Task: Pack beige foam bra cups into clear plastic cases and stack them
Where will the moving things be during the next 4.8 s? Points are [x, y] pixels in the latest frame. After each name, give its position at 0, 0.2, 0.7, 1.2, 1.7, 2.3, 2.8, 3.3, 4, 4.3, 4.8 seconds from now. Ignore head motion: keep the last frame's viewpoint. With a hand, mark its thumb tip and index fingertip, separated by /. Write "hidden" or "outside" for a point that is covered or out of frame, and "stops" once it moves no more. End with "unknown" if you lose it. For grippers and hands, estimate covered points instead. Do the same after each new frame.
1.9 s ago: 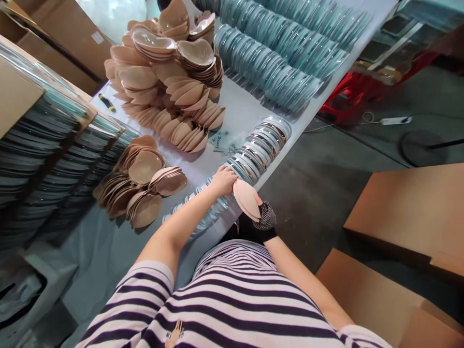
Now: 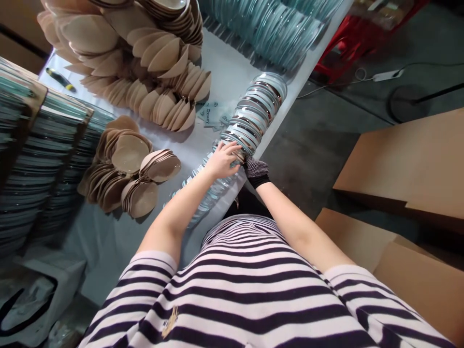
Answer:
beige foam bra cup pair: hidden hidden hidden hidden hidden [149, 182] [149, 182] [152, 182] [172, 208] [203, 191] [229, 165]
left hand: [237, 166]/[236, 165] [237, 166]/[237, 165] [238, 165]/[240, 163] [237, 163]/[238, 162] [239, 160]/[235, 157] [241, 150]/[236, 150] [154, 188]/[156, 182] [156, 186]/[160, 186] [183, 190]/[186, 195] [209, 173]/[214, 181] [226, 158]/[228, 159]
right hand: [242, 160]/[244, 158] [241, 159]/[242, 158] [242, 158]/[243, 156] [242, 158]/[241, 157] [239, 162]/[240, 161] [244, 157]/[244, 154] [187, 161]/[191, 157] [171, 165]/[167, 159] [185, 189]/[189, 190] [213, 168]/[216, 170] [213, 151]/[195, 143]

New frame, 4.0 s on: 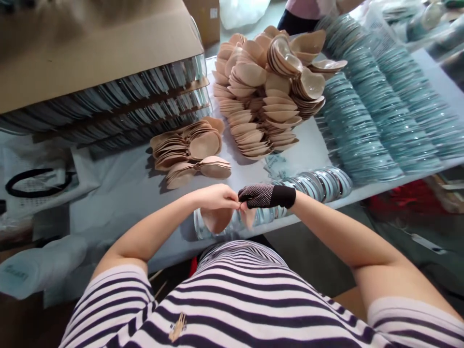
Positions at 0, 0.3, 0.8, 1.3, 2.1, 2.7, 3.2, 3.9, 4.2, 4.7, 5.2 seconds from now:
beige foam bra cup pair: [226, 217] [261, 226] [283, 219] [283, 204] [271, 190] [258, 205] [254, 210] [300, 235] [291, 238] [268, 232] [264, 226]
clear printed plastic insert: hidden hidden hidden hidden [280, 155] [262, 191] [248, 204] [289, 232] hidden hidden hidden
left hand: [240, 209]/[235, 213] [272, 215]/[265, 222] [275, 208]/[272, 208] [272, 183]/[275, 193] [255, 174]/[267, 184] [244, 178]/[263, 187] [248, 200]/[245, 194] [262, 221]/[266, 216] [261, 217]/[268, 210] [260, 215]/[259, 213] [258, 210]/[259, 205]
right hand: [240, 209]/[238, 210] [272, 212]/[270, 214] [277, 198]/[266, 181] [278, 191]/[274, 190] [284, 154]/[281, 152] [265, 194]/[263, 185] [260, 223]/[270, 205] [298, 246]/[294, 239] [290, 245]/[295, 234] [264, 241]/[270, 229] [262, 235]/[270, 221]

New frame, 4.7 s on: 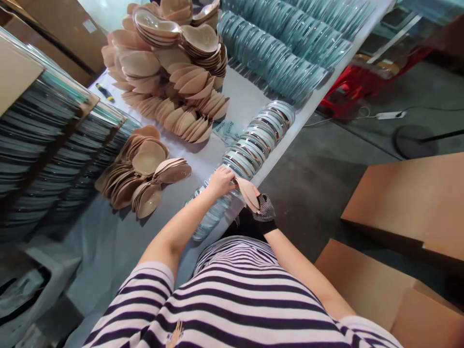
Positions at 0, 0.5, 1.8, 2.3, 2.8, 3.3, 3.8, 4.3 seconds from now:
beige foam bra cup pair: hidden hidden hidden hidden [163, 181] [171, 181] [179, 177] [181, 217]
left hand: [235, 185]/[234, 183] [232, 182]/[230, 177] [235, 188]/[235, 173] [238, 185]/[236, 173] [168, 188]/[164, 181] [171, 185]/[172, 185] [176, 182]/[170, 174] [190, 185]/[193, 195]
right hand: [251, 204]/[251, 190] [247, 199]/[247, 184] [240, 186]/[238, 185] [234, 171]/[238, 174] [185, 167]/[191, 168] [184, 160]/[181, 159] [194, 159]/[191, 156] [202, 185]/[186, 178]

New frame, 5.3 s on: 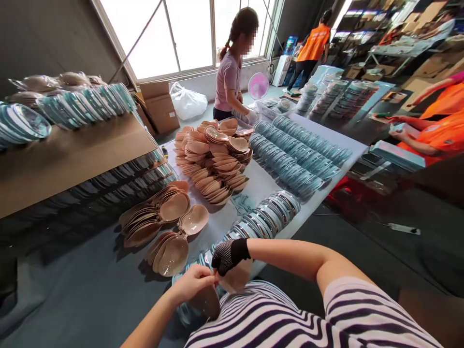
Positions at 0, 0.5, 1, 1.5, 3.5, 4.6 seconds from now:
beige foam bra cup pair: [221, 287] [215, 278] [219, 284] [217, 256] hidden [239, 279]
left hand: [219, 277]/[215, 290] [214, 272]/[218, 273] [211, 265]/[214, 258] [207, 239]/[219, 245] unknown
right hand: [219, 278]/[217, 277] [218, 255]/[219, 255] [208, 276]/[194, 253] [222, 241]/[225, 241] unknown

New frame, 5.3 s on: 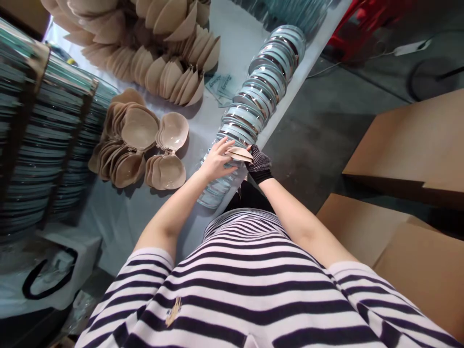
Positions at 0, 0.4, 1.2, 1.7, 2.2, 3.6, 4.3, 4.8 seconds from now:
beige foam bra cup pair: [170, 152] [170, 152] [170, 152] [170, 152] [170, 152] [213, 155] [218, 182] [214, 175]
left hand: [235, 166]/[231, 163] [234, 163]/[232, 160] [234, 160]/[238, 156] [235, 158]/[232, 153] [237, 147]/[237, 136] [208, 157]/[212, 163] [221, 170]/[222, 177] [216, 164]/[221, 169]
right hand: [243, 154]/[244, 150] [244, 166]/[244, 160] [243, 157]/[243, 158] [240, 161]/[237, 159] [239, 153]/[241, 150] [209, 152]/[212, 156] [224, 168]/[223, 168] [219, 156]/[220, 158]

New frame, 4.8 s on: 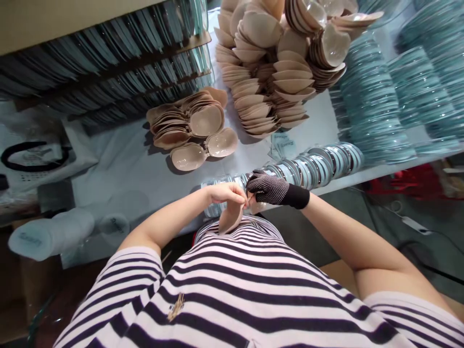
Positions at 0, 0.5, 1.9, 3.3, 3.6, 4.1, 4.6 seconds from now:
beige foam bra cup pair: [241, 212] [240, 205] [244, 183] [253, 217] [273, 226] [266, 222] [252, 220]
clear printed plastic insert: hidden hidden [280, 143] [247, 214] hidden hidden hidden
left hand: [249, 204]/[244, 206] [237, 192]/[237, 196] [226, 162]/[248, 170] [244, 219]/[244, 205] [238, 199]/[242, 197] [239, 206]/[247, 195] [240, 202]/[237, 198]
right hand: [250, 197]/[249, 198] [219, 215]/[208, 208] [279, 157]/[282, 149] [258, 222]/[256, 218] [273, 233]/[277, 225] [264, 229]/[270, 222] [249, 229]/[261, 219]

